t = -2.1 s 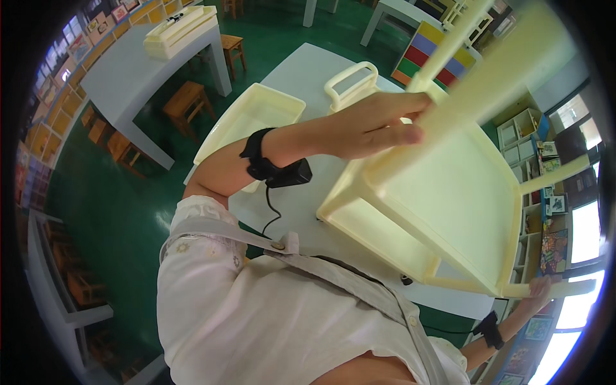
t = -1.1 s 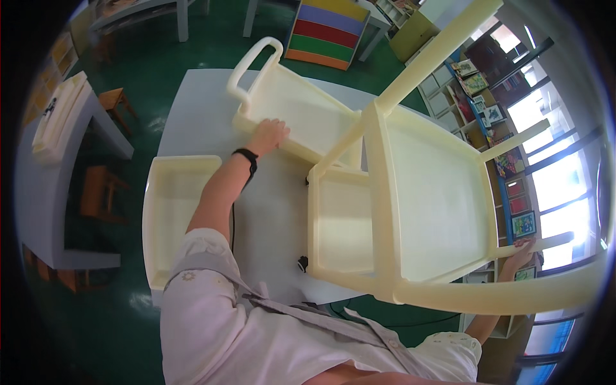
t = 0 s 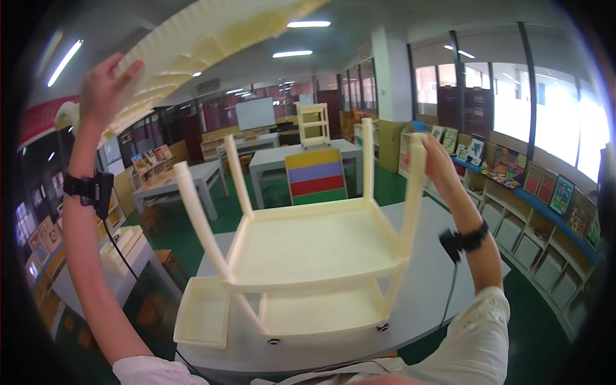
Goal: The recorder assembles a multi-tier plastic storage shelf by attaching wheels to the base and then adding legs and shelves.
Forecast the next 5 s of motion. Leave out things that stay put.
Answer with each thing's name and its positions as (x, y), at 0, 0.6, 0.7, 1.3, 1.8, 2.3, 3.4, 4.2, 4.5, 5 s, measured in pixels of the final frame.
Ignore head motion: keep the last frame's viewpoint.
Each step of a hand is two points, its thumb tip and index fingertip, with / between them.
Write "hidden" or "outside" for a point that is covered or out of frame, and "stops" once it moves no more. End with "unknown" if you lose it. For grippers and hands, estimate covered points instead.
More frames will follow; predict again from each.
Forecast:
cream wheeled cart frame with shelves and legs: (313, 248) (321, 250) (321, 250) (321, 250) (321, 250) (321, 250) (288, 253) stops
cream top shelf with handle: (197, 48) (315, 101) (318, 110) (312, 118) (309, 121) (305, 126) (211, 147) (187, 153) (192, 151) (196, 149)
left hand: (139, 59)/(118, 69) (244, 101)/(220, 97) (231, 107)/(218, 96) (207, 120)/(192, 114) (210, 124)/(191, 121) (203, 123)/(193, 123) (174, 168)/(181, 169) (168, 166)/(186, 177) (167, 166)/(186, 178) (151, 168)/(182, 180)
right hand: (422, 135)/(411, 136) (439, 98)/(421, 93) (423, 100)/(403, 99) (413, 105)/(391, 114) (406, 110)/(392, 113) (381, 92)/(379, 99) (278, 134)/(273, 106) (187, 131)/(233, 118) (188, 135)/(234, 121) (186, 134)/(225, 115)

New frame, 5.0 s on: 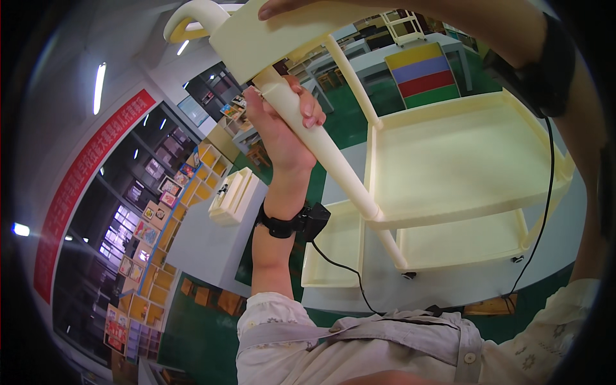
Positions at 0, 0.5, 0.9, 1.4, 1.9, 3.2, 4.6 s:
cream wheeled cart frame with shelves and legs: (457, 162) (456, 160) (449, 154) (443, 147) (465, 163) (523, 128) (515, 135)
cream top shelf with handle: (313, 25) (317, 28) (316, 29) (332, 32) hidden outside outside
left hand: (241, 87)/(295, 88) (238, 91)/(293, 90) (194, 54)/(223, 30) (218, 57)/(245, 27) (322, 26)/outside unknown
right hand: (284, 13)/outside (284, 15)/outside (285, 11)/outside (305, 21)/outside unknown

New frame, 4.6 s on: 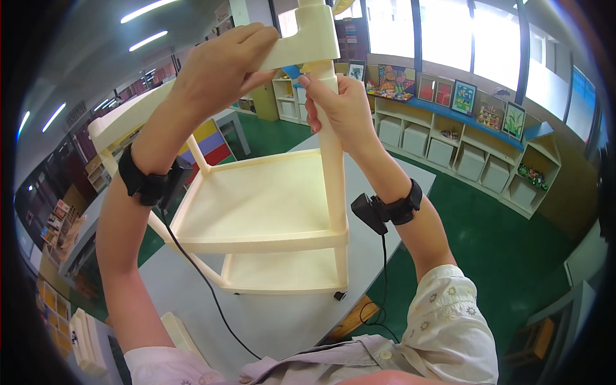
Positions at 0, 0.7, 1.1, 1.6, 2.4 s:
cream wheeled cart frame with shelves and legs: (265, 204) (262, 201) (266, 201) (253, 221) (216, 242)
cream top shelf with handle: (212, 77) (207, 88) (201, 88) (189, 92) (179, 108)
left hand: (271, 64)/(267, 38) (273, 78)/(277, 47) (295, 78)/(285, 52) (283, 77)/(285, 56) (87, 189)/(127, 192)
right hand: (302, 78)/(310, 97) (302, 76)/(309, 93) (309, 37)/(315, 8) (316, 36)/(303, 29) (124, 144)/(143, 110)

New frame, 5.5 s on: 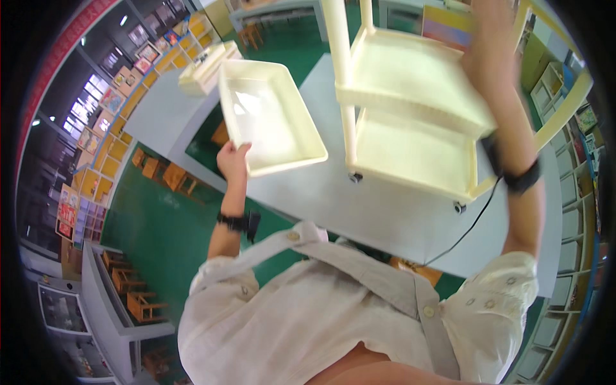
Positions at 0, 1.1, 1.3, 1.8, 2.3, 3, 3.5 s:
cream wheeled cart frame with shelves and legs: (419, 87) (504, 82) (434, 151) (438, 112) (433, 93) (440, 85) (431, 79)
cream ribbed drawer bin: (269, 117) (444, 103) (483, 88) (477, 49) (471, 35) outside (447, 13)
left hand: (247, 141)/(244, 139) (365, 43)/(305, 32) (424, 20)/outside (420, 2)/outside (448, 7)/outside outside outside
right hand: (454, 20)/outside (566, 113)/(566, 97) (536, 90)/(530, 86) (526, 90)/(509, 85) (524, 90)/(509, 93) (532, 100)/(512, 102) (526, 88)/(526, 100)

